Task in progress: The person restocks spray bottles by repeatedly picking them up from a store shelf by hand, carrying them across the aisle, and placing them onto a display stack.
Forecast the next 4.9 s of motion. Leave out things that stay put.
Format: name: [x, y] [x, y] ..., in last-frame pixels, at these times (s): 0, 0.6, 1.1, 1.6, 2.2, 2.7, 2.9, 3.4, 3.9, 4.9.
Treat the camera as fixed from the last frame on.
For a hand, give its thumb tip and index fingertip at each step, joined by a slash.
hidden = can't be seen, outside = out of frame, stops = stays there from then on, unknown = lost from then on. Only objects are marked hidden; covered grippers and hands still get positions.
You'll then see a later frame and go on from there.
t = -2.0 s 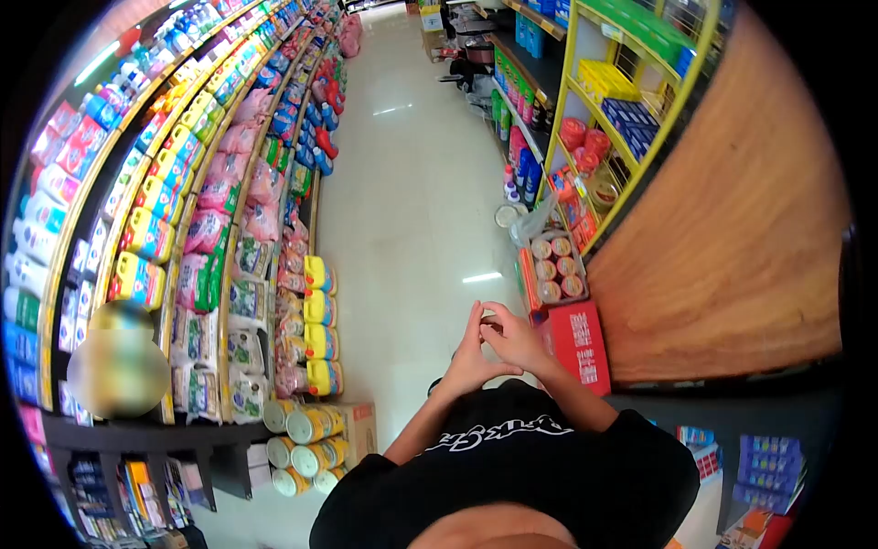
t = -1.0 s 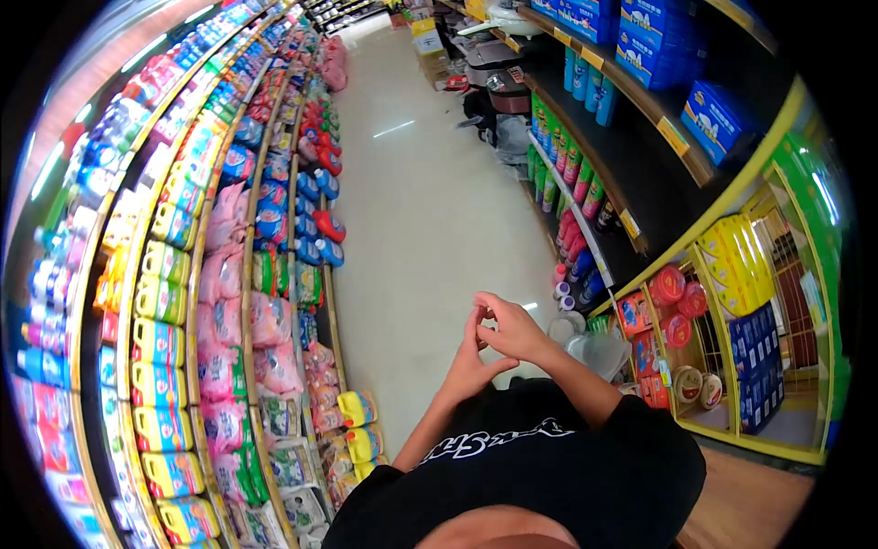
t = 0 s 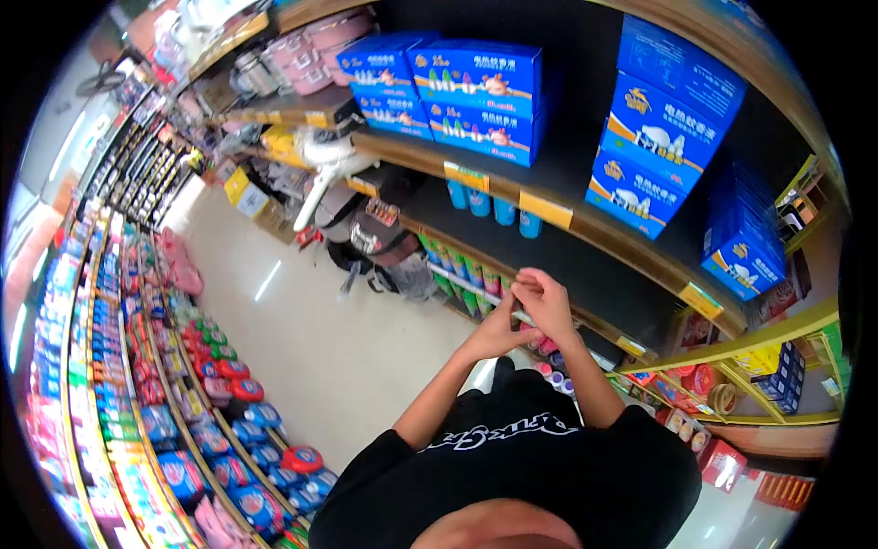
teal and blue spray bottle: [530, 224] [521, 226] [513, 229] [550, 378] outside outside hidden hidden hidden hidden
left hand: [542, 337]/[527, 287] [526, 222]/[528, 216] [517, 235]/[526, 211] [545, 396]/[569, 354] outside outside unknown
right hand: [516, 288]/[522, 272] [527, 183]/[540, 175] [505, 223]/[528, 201] [530, 388]/[573, 381] outside outside outside unknown

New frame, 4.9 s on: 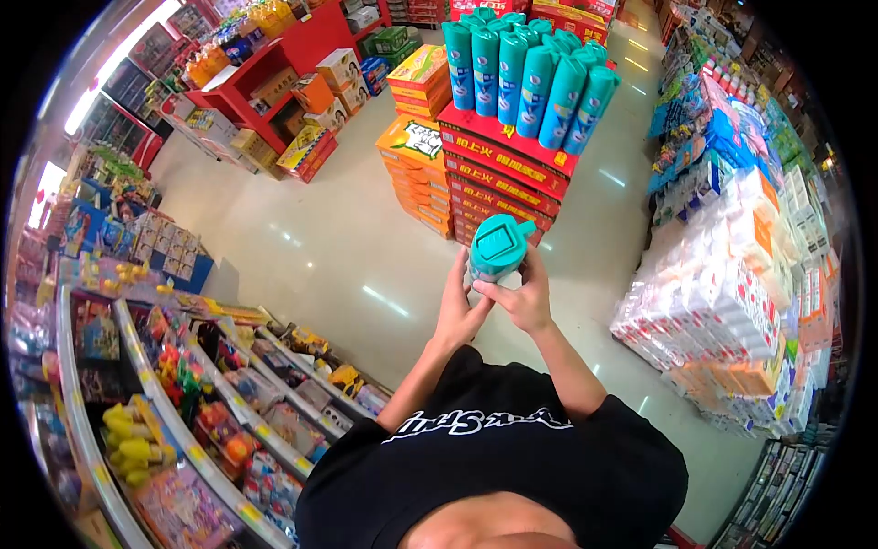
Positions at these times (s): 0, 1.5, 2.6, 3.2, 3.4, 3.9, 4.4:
teal and blue spray bottle: [497, 254] [462, 68] [465, 93] stops
left hand: [493, 294]/[468, 253] [482, 98]/[452, 87] [491, 495]/[466, 514] outside outside outside outside
right hand: [479, 286]/[502, 239] [473, 109]/[473, 108] [492, 526]/[469, 518] outside outside outside outside

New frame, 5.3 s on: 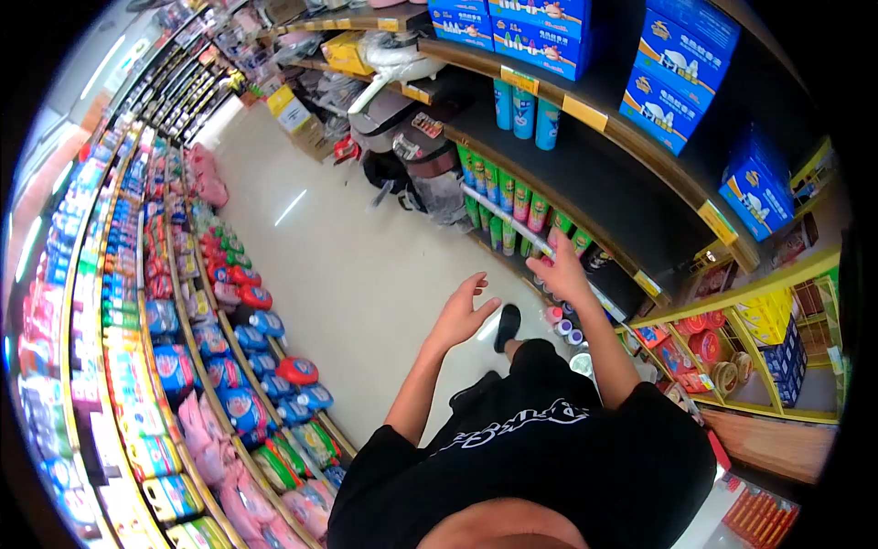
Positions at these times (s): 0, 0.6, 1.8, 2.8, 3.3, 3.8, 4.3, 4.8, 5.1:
teal and blue spray bottle: [547, 125] [547, 125] [604, 334] outside outside outside hidden hidden hidden
left hand: [499, 303]/[482, 275] [531, 125]/[526, 123] [565, 315]/[603, 300] [654, 544]/[675, 546] outside outside unknown
right hand: [530, 262]/[555, 230] [544, 118]/[558, 110] [587, 311]/[598, 330] [676, 548]/outside outside outside unknown

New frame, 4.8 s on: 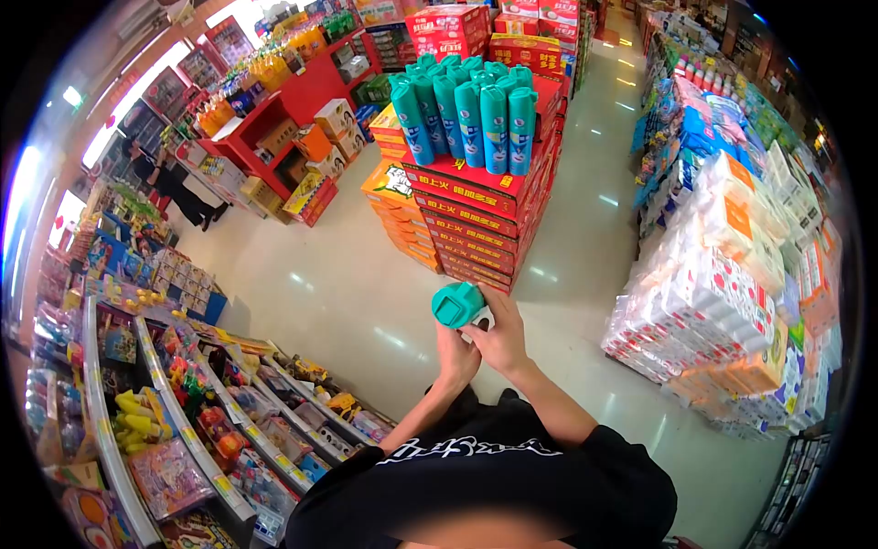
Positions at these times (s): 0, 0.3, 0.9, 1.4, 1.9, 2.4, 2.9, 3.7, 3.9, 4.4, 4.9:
teal and blue spray bottle: [460, 307] [451, 220] [443, 137] [439, 125] [432, 126] [432, 126] [432, 126] hidden hidden hidden hidden
left hand: [485, 325]/[466, 298] [462, 232]/[429, 212] [438, 158]/[423, 140] [439, 149]/[423, 135] [464, 196]/[447, 185] [468, 303]/[444, 296] [479, 514]/[465, 519] outside outside outside outside
right hand: [463, 325]/[481, 282] [446, 229]/[462, 197] [424, 140]/[440, 132] [424, 136]/[444, 120] [454, 184]/[456, 178] [439, 325]/[420, 295] outside/[466, 538] outside outside outside outside

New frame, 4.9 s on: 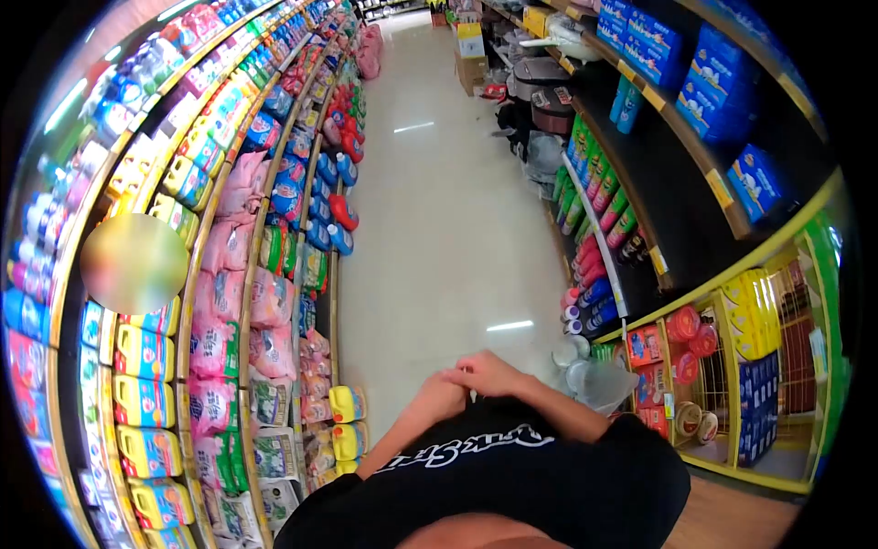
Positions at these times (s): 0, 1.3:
left hand: [462, 390]/[463, 387] [516, 127]/[524, 122]
right hand: [444, 378]/[458, 383] [515, 108]/[521, 115]

